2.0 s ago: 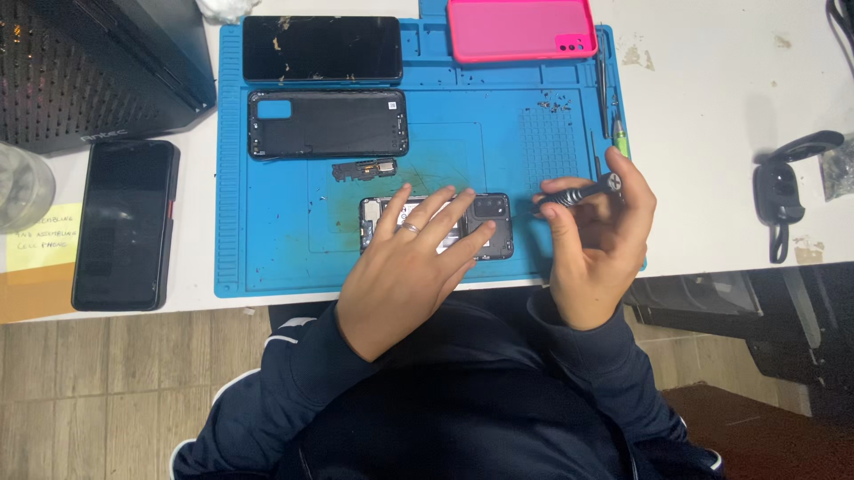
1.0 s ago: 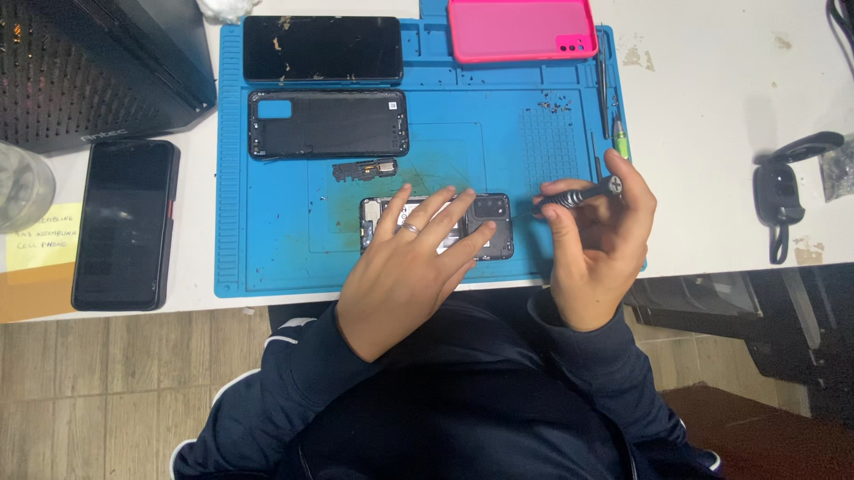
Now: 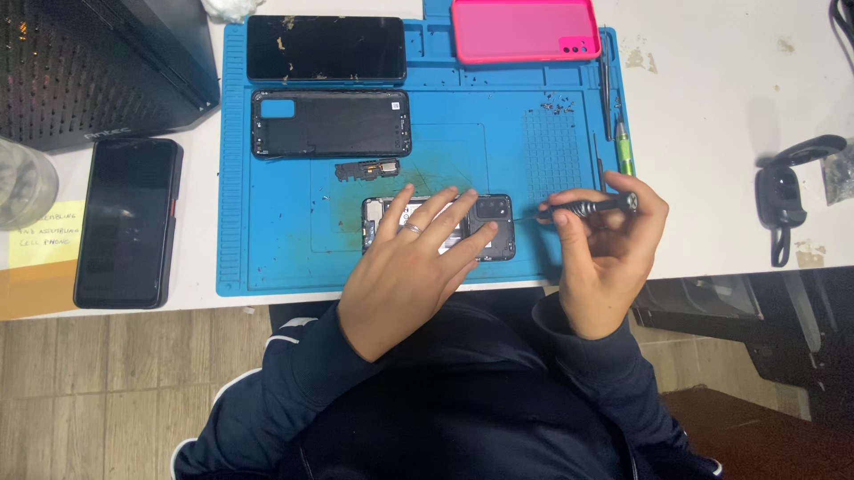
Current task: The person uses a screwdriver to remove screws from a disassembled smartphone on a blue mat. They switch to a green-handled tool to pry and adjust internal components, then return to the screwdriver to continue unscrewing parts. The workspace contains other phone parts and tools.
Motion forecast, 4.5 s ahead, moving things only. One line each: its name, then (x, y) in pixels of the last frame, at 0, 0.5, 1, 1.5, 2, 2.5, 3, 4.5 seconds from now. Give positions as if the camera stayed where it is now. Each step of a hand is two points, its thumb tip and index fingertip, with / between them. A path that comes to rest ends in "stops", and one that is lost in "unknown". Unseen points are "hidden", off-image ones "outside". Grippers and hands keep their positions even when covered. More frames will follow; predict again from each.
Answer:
dark metal precision screwdriver: (582, 209) (588, 217) (584, 215) (586, 212) (567, 199) (557, 179) (556, 195) (555, 193)
right hand: (561, 206)/(608, 183) (569, 219)/(603, 212) (569, 217)/(600, 210) (571, 212)/(598, 206) (547, 207)/(574, 194) (548, 192)/(565, 185) (534, 208)/(581, 171) (558, 202)/(583, 162)

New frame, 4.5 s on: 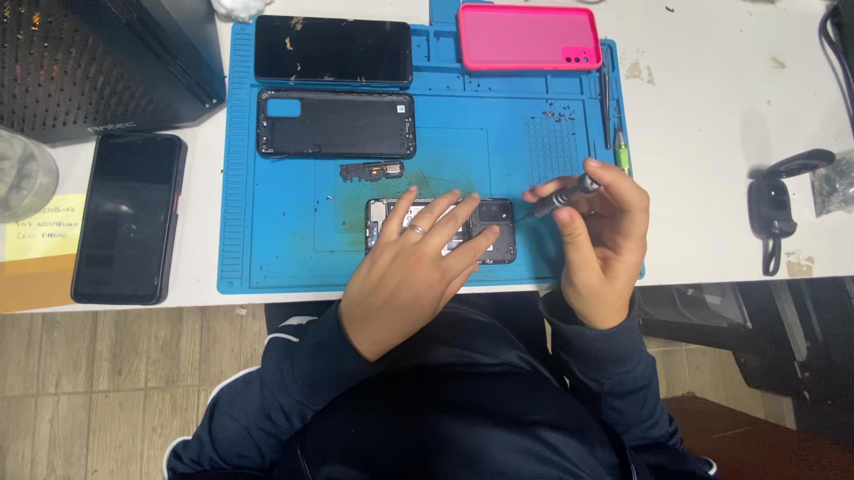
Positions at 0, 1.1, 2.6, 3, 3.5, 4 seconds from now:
right hand: (562, 207)/(587, 170) (553, 207)/(579, 168) (538, 217)/(580, 166) (543, 214)/(580, 174) (550, 205)/(598, 162) (556, 200)/(606, 153)

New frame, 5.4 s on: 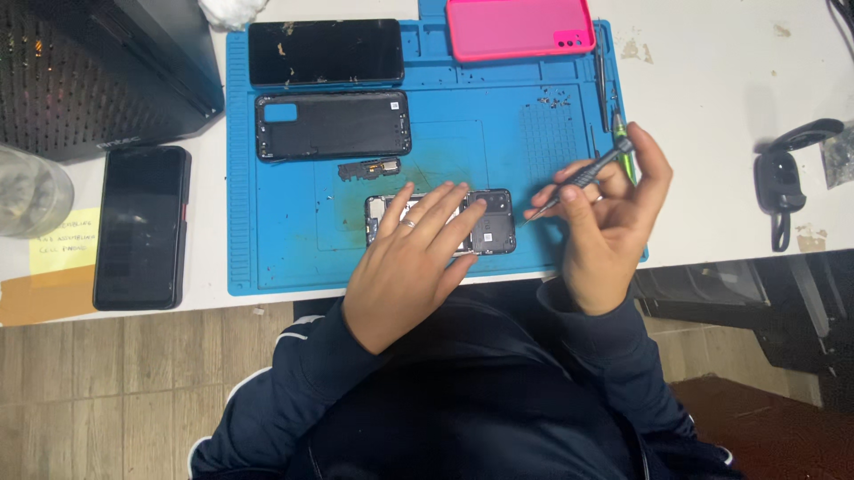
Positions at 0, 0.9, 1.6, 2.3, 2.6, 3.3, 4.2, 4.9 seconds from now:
dark metal precision screwdriver: (582, 177) (593, 175) (564, 148) (551, 149) (547, 150) (545, 154) stops
right hand: (565, 185)/(630, 131) (572, 181)/(642, 131) (545, 155)/(597, 106) (543, 157)/(582, 101) (544, 161)/(571, 112) (546, 165)/(565, 119) (528, 173)/(556, 128) (531, 174)/(560, 129)

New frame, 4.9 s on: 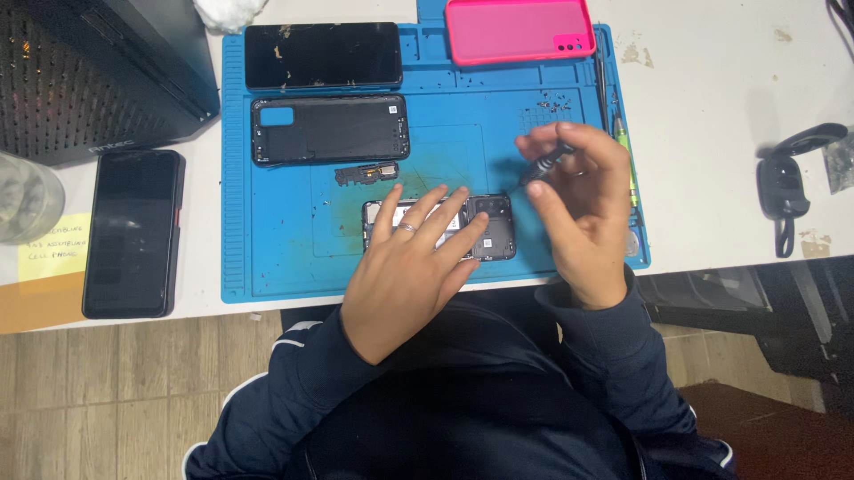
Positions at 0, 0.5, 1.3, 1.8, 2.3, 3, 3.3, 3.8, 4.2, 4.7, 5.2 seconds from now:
dark metal precision screwdriver: (544, 164) (544, 154) (561, 147) (560, 147) (562, 147) (560, 149) (562, 146) (559, 150) (546, 155) (560, 150) (562, 150)
right hand: (533, 180)/(563, 135) (523, 171)/(571, 107) (540, 157)/(605, 98) (539, 155)/(592, 104) (541, 155)/(595, 104) (541, 158)/(596, 105) (540, 156)/(602, 100) (538, 159)/(599, 101) (528, 166)/(574, 113) (541, 158)/(598, 103) (541, 157)/(595, 110)

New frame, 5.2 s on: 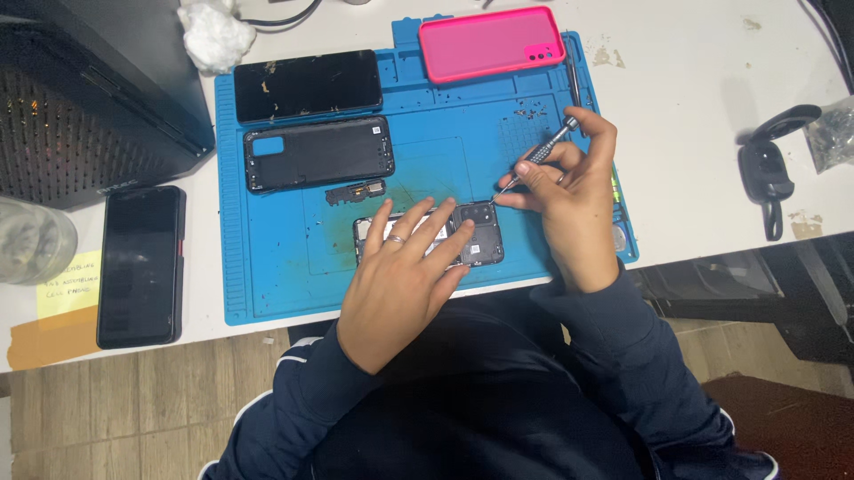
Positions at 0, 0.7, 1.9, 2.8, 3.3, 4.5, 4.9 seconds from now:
dark metal precision screwdriver: (538, 156) (534, 155) (539, 151) (516, 164) (508, 180) (518, 164) (522, 161)
right hand: (518, 164)/(565, 116) (518, 163)/(558, 110) (521, 161)/(565, 104) (514, 181)/(533, 124) (512, 189)/(510, 151) (502, 185)/(529, 127) (511, 178)/(539, 122)

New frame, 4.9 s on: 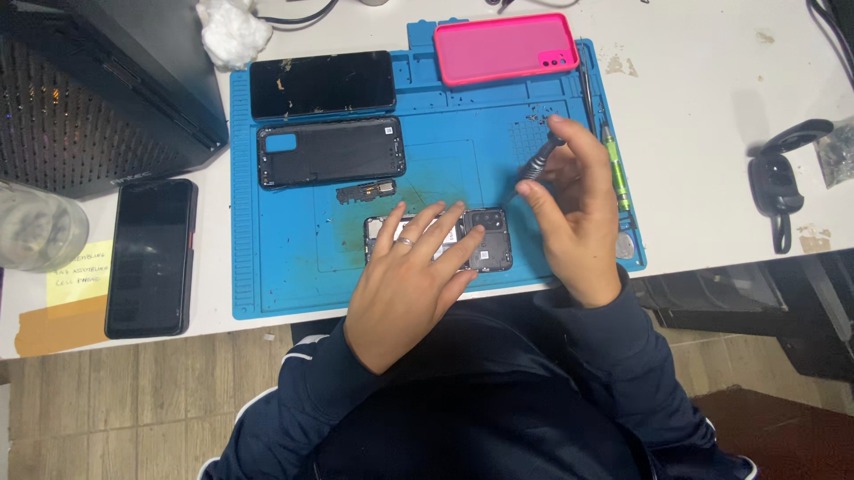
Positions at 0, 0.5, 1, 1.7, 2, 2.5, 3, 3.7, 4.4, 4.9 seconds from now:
dark metal precision screwdriver: (535, 165) (533, 170) (554, 162) (552, 161) (557, 161) (570, 165) (545, 191) (512, 240) (512, 247) (571, 176)
right hand: (524, 182)/(555, 127) (533, 187)/(547, 132) (542, 174)/(591, 113) (541, 172)/(584, 116) (545, 171)/(593, 116) (559, 175)/(610, 119) (527, 210)/(575, 140) (507, 256)/(527, 206) (522, 257)/(529, 220) (566, 183)/(602, 139)

